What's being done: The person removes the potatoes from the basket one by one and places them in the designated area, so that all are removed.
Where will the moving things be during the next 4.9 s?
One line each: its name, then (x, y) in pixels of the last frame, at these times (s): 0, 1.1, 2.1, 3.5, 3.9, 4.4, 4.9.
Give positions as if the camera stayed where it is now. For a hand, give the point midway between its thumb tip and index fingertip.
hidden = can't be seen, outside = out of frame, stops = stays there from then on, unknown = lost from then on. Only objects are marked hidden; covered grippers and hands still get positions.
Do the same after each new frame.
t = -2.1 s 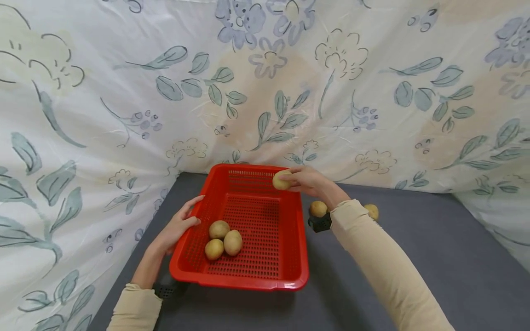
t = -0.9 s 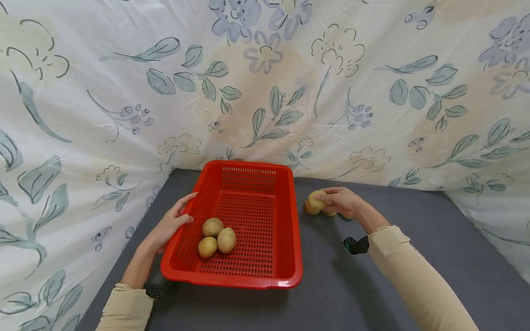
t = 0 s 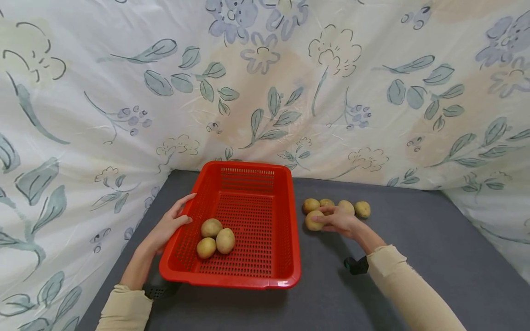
right hand: (318, 214) (313, 219) (326, 207) (322, 180) (314, 174) (293, 171) (271, 178)

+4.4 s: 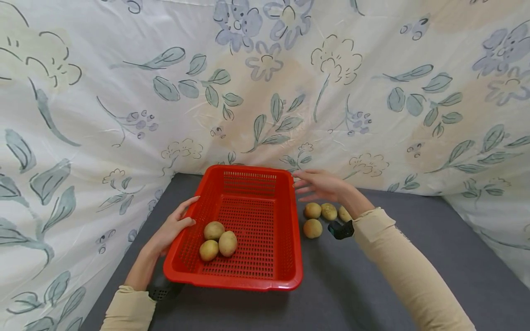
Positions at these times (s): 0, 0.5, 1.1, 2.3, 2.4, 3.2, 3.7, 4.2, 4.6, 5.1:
right hand: (296, 175) (274, 182) (262, 190) (233, 201) (230, 203) (214, 210) (221, 209) (224, 226) (224, 234) (225, 242)

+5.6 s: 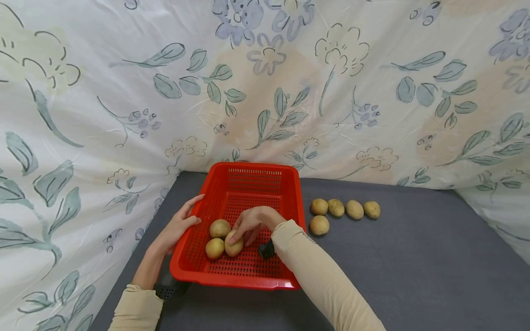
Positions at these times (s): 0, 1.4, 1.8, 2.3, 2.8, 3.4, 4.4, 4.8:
pale oval potato: (234, 244) (233, 242) (230, 240) (225, 234) (225, 216) (239, 202) (272, 189) (283, 189)
right hand: (231, 243) (230, 241) (227, 237) (223, 230) (223, 212) (238, 195) (273, 182) (283, 183)

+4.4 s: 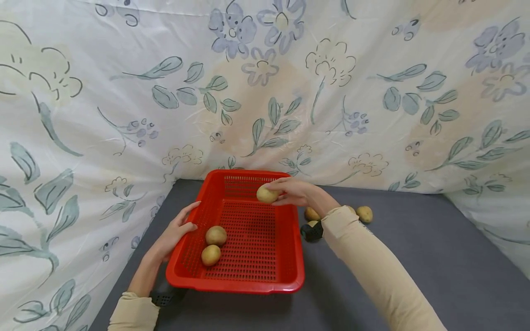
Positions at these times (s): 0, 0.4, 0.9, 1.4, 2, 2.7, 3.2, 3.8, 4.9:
pale oval potato: (267, 194) (278, 195) (291, 197) (304, 200) (317, 206) (336, 218) (337, 226) (336, 231) (334, 230)
right hand: (268, 188) (278, 188) (291, 191) (306, 195) (317, 199) (338, 211) (343, 217) (336, 225) (335, 225)

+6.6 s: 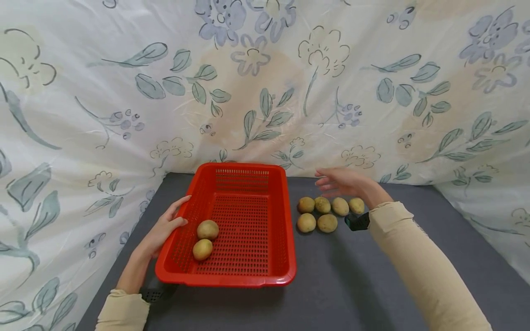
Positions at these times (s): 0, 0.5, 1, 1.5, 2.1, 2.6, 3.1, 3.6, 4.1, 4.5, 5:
right hand: (319, 173) (291, 163) (272, 166) (255, 169) (233, 178) (218, 185) (207, 193) (206, 204) (202, 223) (202, 229) (207, 218)

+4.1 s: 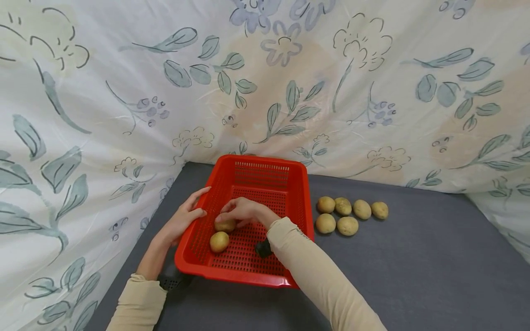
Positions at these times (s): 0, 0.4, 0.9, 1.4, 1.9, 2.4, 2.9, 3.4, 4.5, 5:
brownish round potato: (224, 223) (225, 222) (229, 214) (247, 197) (267, 184) (291, 175) (313, 175) (341, 185) (369, 221) (369, 226)
right hand: (220, 217) (220, 222) (226, 212) (244, 194) (264, 180) (289, 170) (313, 170) (342, 179) (376, 215) (376, 220)

